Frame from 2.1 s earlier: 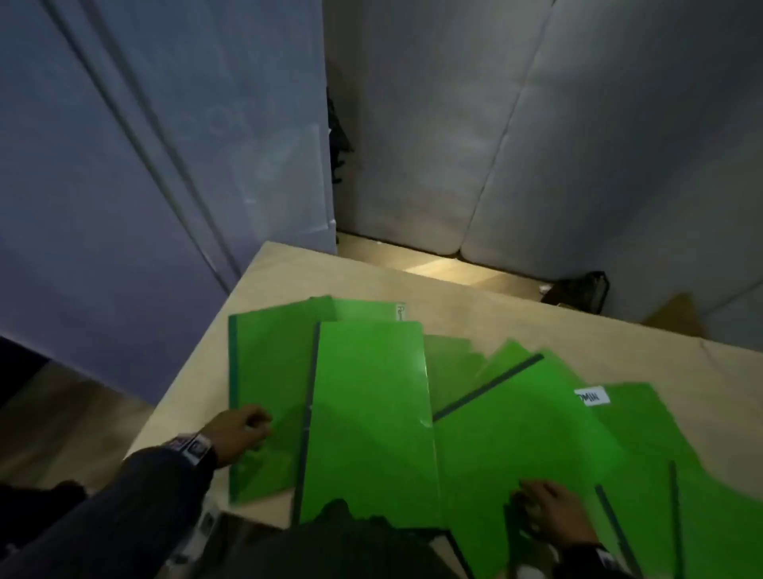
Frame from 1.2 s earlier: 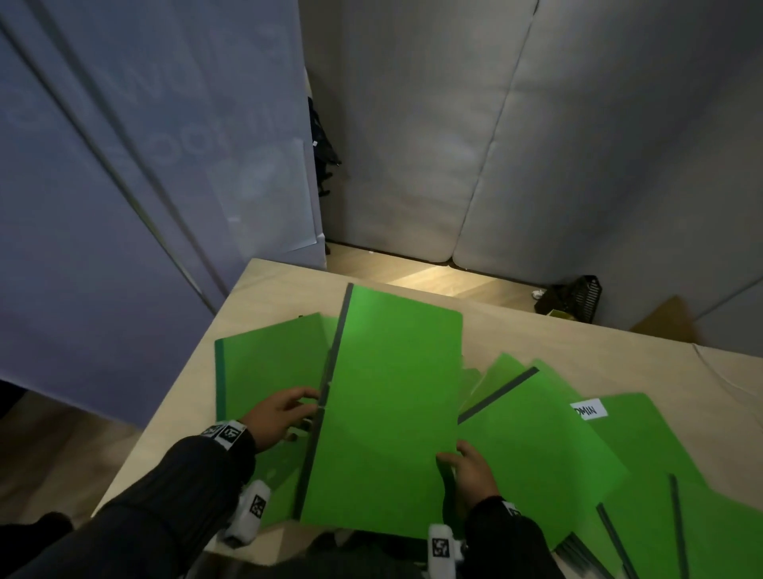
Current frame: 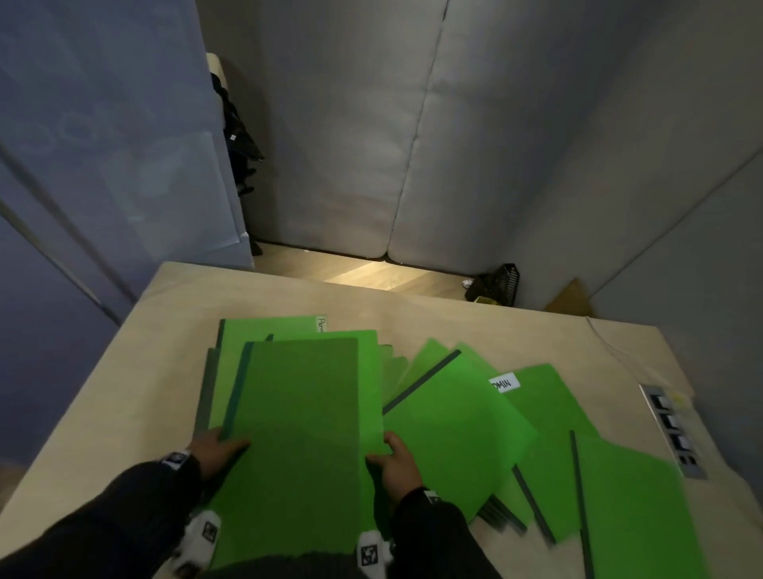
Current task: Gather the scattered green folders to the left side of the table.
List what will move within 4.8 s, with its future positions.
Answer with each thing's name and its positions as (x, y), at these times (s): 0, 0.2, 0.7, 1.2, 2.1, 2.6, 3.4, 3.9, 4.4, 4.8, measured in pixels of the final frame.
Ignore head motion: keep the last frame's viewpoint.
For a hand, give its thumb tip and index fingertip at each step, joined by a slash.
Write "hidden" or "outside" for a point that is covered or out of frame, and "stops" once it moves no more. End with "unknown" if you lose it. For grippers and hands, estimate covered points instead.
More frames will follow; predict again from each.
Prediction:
long green folder with grey spine: (370, 406) (357, 422) (313, 390) hidden hidden hidden hidden hidden hidden hidden
green folder with teal spine: (292, 448) (289, 446) (236, 435) (221, 436) hidden hidden hidden hidden hidden hidden
green folder with dark spine: (459, 430) (459, 430) (424, 444) (350, 403) (179, 437) (93, 455) (114, 388) stops
green folders labelled Permits and TASK: (262, 331) (262, 331) (262, 331) (262, 331) (262, 331) (262, 331) (262, 331) (249, 347) (276, 399) (149, 449)
left hand: (250, 438)/(243, 439) (241, 449)/(233, 450) (188, 433)/(178, 424) (192, 421)/(193, 419) unknown
right hand: (371, 470)/(370, 438) (364, 464)/(349, 463) (442, 476)/(473, 492) (411, 414)/(420, 402) (324, 483)/(346, 443) (253, 486)/(257, 435) (238, 492)/(218, 457) (271, 469)/(270, 477) (300, 461)/(284, 433) (377, 496)/(363, 452)

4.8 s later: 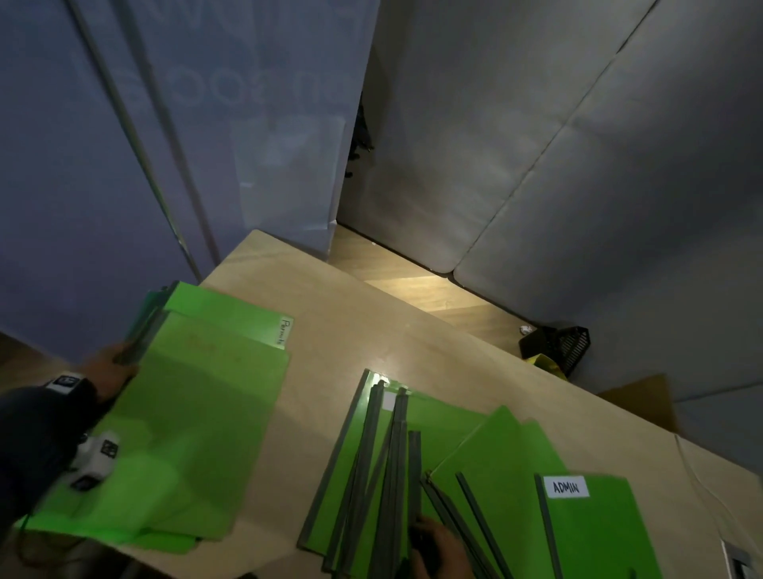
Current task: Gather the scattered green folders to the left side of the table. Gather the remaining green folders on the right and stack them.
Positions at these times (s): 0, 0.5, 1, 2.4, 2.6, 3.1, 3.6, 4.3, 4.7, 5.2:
green folders labelled Permits and TASK: (191, 418) (195, 402) (273, 327) stops
thick bunch of green folders: (405, 478) (405, 478) (439, 529) (358, 528) (324, 510) (163, 468) (225, 475) (542, 560) stops
small bunch of light green folders: (501, 484) (501, 484) (501, 484) (501, 484) (501, 484) (501, 484) (501, 484) (520, 491) (518, 494) (452, 428)
green folder labelled ADMIN: (598, 531) (598, 531) (598, 531) (598, 531) (598, 531) (598, 531) (598, 531) (598, 531) (608, 498) (572, 446)
short green folder with grey spine: outside outside outside outside outside outside outside outside outside (559, 528)
left hand: (135, 375)/(129, 353) (324, 444)/(303, 411) (413, 504)/(365, 453) (327, 518)/(304, 478) (294, 479)/(270, 438) (151, 439)/(121, 380) (327, 457)/(321, 394) (494, 500)/(458, 454) (501, 515)/(468, 478) (503, 512)/(476, 487)
right hand: (400, 567)/(401, 515) outside/(441, 560) outside/(441, 560) (390, 510)/(408, 498) (379, 499)/(402, 482) (247, 463)/(271, 453) (449, 511)/(460, 489) outside outside (563, 534)/(604, 522)

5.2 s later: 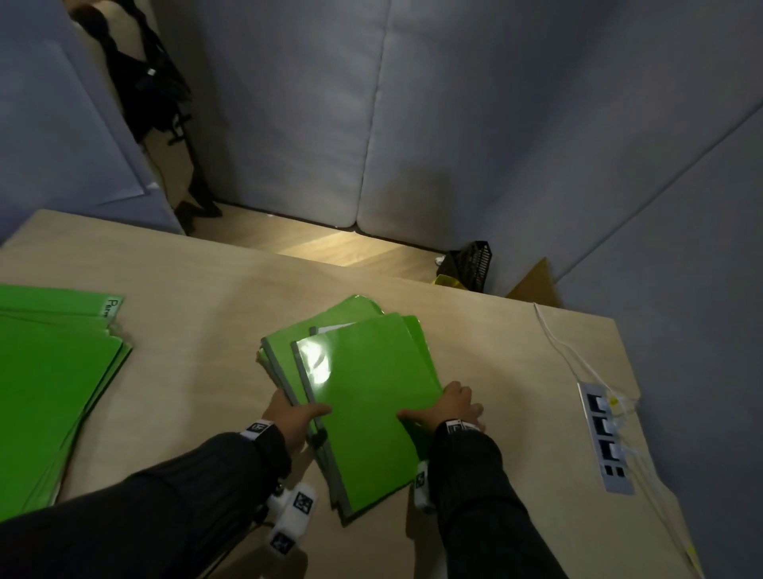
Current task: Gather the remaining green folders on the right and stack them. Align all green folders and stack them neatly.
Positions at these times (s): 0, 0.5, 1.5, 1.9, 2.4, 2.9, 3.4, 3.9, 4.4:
small bunch of light green folders: (292, 352) (221, 357) hidden hidden hidden hidden hidden hidden hidden
green folder labelled ADMIN: (412, 334) (361, 374) hidden hidden hidden hidden hidden hidden hidden
short green folder with grey spine: (370, 406) (287, 421) outside outside hidden hidden hidden hidden hidden
full stack of green folders: hidden hidden hidden hidden outside (91, 336) (78, 373) (63, 372) (121, 389)
left hand: (330, 412)/(310, 398) (258, 422)/(233, 427) outside outside outside outside outside outside outside/(49, 401)
right hand: (396, 413)/(449, 394) (327, 429)/(374, 433) (72, 429)/(91, 412) (8, 433)/(74, 411) outside/(54, 428) (120, 394)/(167, 352) (115, 416)/(215, 353) (160, 352)/(196, 335) (144, 451)/(203, 402)

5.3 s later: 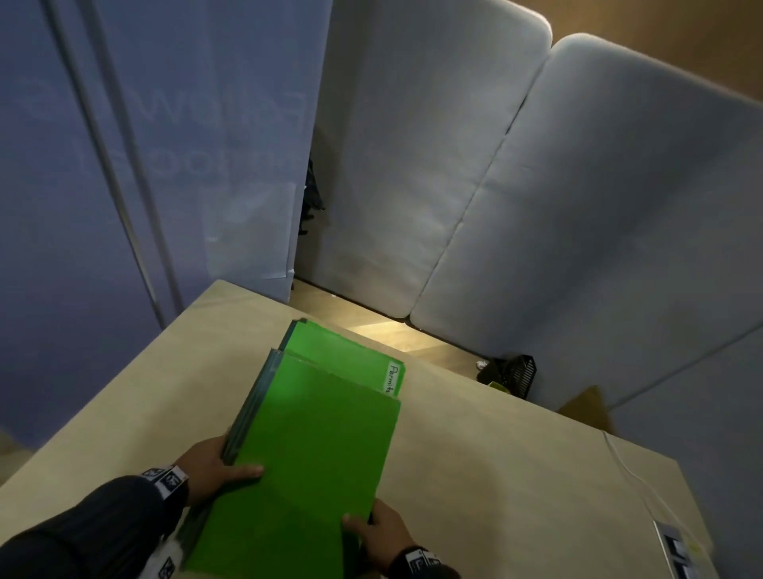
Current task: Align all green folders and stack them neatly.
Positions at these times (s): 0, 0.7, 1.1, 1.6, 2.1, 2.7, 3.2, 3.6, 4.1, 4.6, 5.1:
full stack of green folders: (304, 460) (303, 480) (309, 481) (307, 481) (299, 477) (322, 442) (342, 435) (339, 419) (339, 434) (334, 436) (328, 436)
left hand: (267, 468)/(249, 450) (257, 503)/(237, 476) (270, 502)/(247, 462) (267, 500)/(254, 441) (267, 475)/(237, 447) (273, 472)/(266, 434) (274, 456)/(271, 413) (297, 370)/(282, 310) (271, 329)/(280, 362) (261, 330)/(288, 348) (265, 436)/(265, 401)
right hand: (341, 516)/(345, 503) (336, 522)/(335, 524) (351, 528)/(362, 542) (347, 510)/(369, 506) (343, 504)/(344, 505) (349, 471)/(370, 455) (350, 488)/(379, 460) (420, 416)/(405, 397) (438, 400)/(400, 398) (442, 404)/(415, 396) (386, 453)/(403, 435)

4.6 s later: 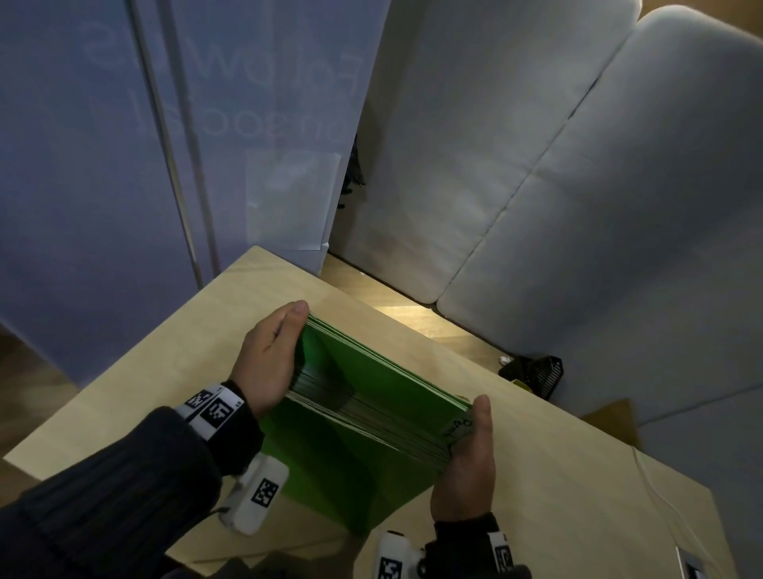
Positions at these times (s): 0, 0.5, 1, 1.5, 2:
full stack of green folders: (364, 418) (356, 416) (353, 415) (345, 413) (260, 429)
left hand: (302, 302)/(324, 323) (296, 409)/(296, 372) (287, 465)/(288, 419) (288, 461)/(292, 417) (223, 423)/(221, 409)
right hand: (478, 401)/(449, 388) (414, 442)/(429, 425) (357, 503)/(410, 454) unknown

